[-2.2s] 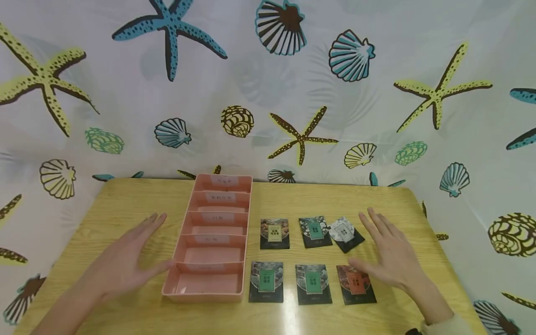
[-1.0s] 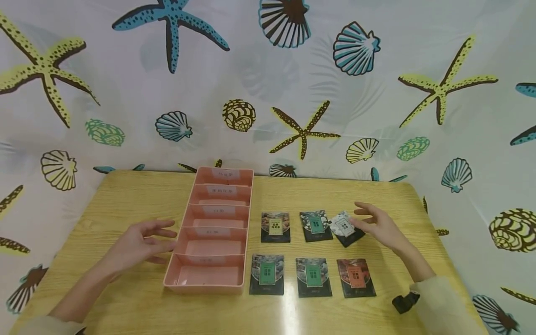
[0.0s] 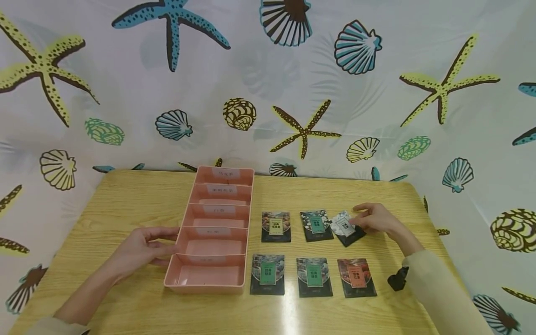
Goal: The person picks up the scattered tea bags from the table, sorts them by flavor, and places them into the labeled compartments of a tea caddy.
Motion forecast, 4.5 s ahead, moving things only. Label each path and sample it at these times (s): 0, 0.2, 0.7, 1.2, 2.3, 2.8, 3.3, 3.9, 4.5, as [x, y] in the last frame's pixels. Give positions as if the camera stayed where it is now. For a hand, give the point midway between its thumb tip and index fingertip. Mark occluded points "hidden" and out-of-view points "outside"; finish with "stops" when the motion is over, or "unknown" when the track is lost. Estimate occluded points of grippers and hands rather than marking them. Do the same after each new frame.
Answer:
white and black tea bag: [346, 228] [346, 228] [346, 228] [347, 227] [352, 220] [341, 219] [321, 220] [292, 221] [263, 217]
right hand: [329, 210] [326, 212] [324, 215] [326, 215] [340, 211] [330, 212] [314, 215] [289, 215] [263, 210]

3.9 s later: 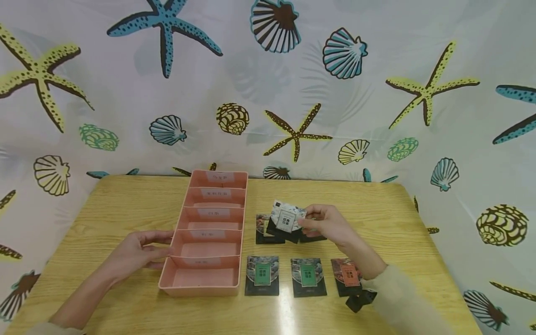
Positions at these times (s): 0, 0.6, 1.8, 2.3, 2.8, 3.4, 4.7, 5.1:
white and black tea bag: [286, 221] [257, 218] [222, 211] [224, 221] stops
right hand: [283, 216] [258, 212] [223, 201] [226, 199] [240, 200] [263, 204] [304, 203] [302, 208]

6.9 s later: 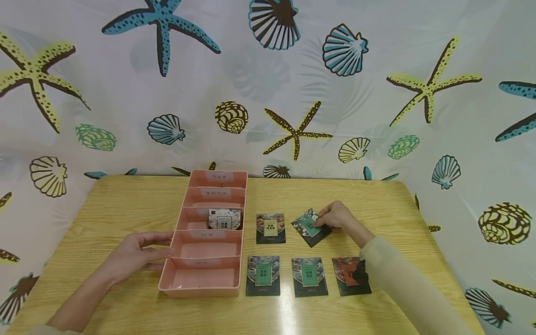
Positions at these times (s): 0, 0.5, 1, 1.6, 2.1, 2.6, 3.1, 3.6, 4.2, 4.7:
teal and black floral tea bag: [311, 227] [313, 229] [315, 222] [300, 210] [281, 200] [264, 190] [246, 185] [229, 185] [221, 190] [223, 206]
right hand: [297, 216] [298, 216] [300, 209] [291, 200] [276, 194] [263, 187] [247, 182] [230, 180] [220, 183] [223, 182]

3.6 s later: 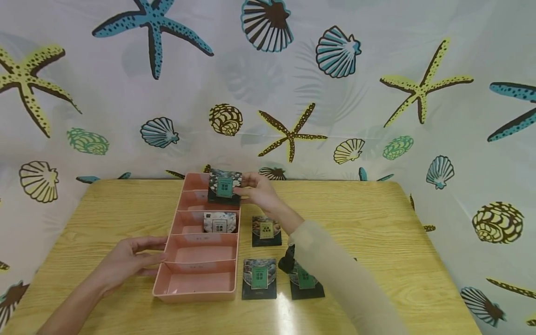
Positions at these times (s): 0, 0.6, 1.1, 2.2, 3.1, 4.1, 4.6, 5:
teal and black floral tea bag: [224, 188] [216, 193] [218, 209] hidden hidden hidden hidden hidden
right hand: [226, 182] [215, 185] [218, 184] [243, 194] [278, 215] [313, 239] [330, 245] [331, 252]

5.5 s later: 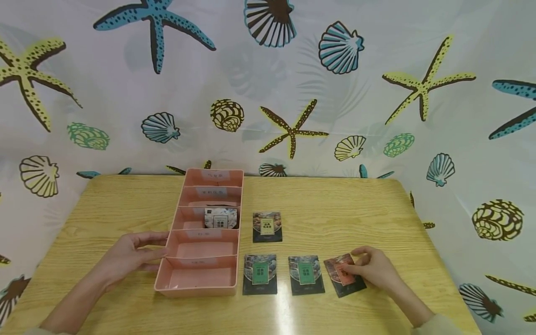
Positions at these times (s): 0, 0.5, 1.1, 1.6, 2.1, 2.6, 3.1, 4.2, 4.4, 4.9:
red and black tea bag: [345, 274] [345, 275] [346, 275] [351, 276] [351, 275] [346, 269] [332, 263] [278, 254] [270, 252] [249, 240]
right hand: [326, 251] [324, 256] [324, 256] [327, 255] [330, 248] [327, 242] [316, 238] [273, 232] [266, 229] [248, 221]

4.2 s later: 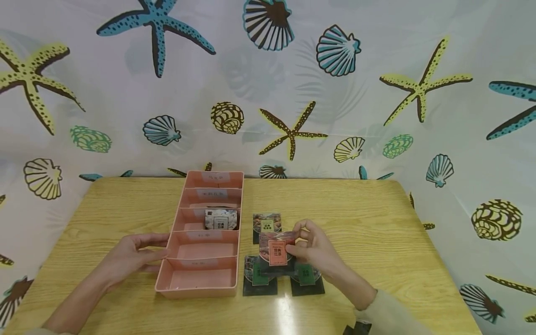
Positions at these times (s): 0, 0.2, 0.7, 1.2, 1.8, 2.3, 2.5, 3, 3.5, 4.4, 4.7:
red and black tea bag: [277, 254] [269, 252] [248, 241] [232, 235] [218, 232] [212, 238] [214, 243] [220, 247] stops
right hand: [273, 233] [266, 230] [248, 222] [235, 216] [221, 214] [213, 217] [215, 216] [228, 211] [245, 214] [280, 227] [290, 234]

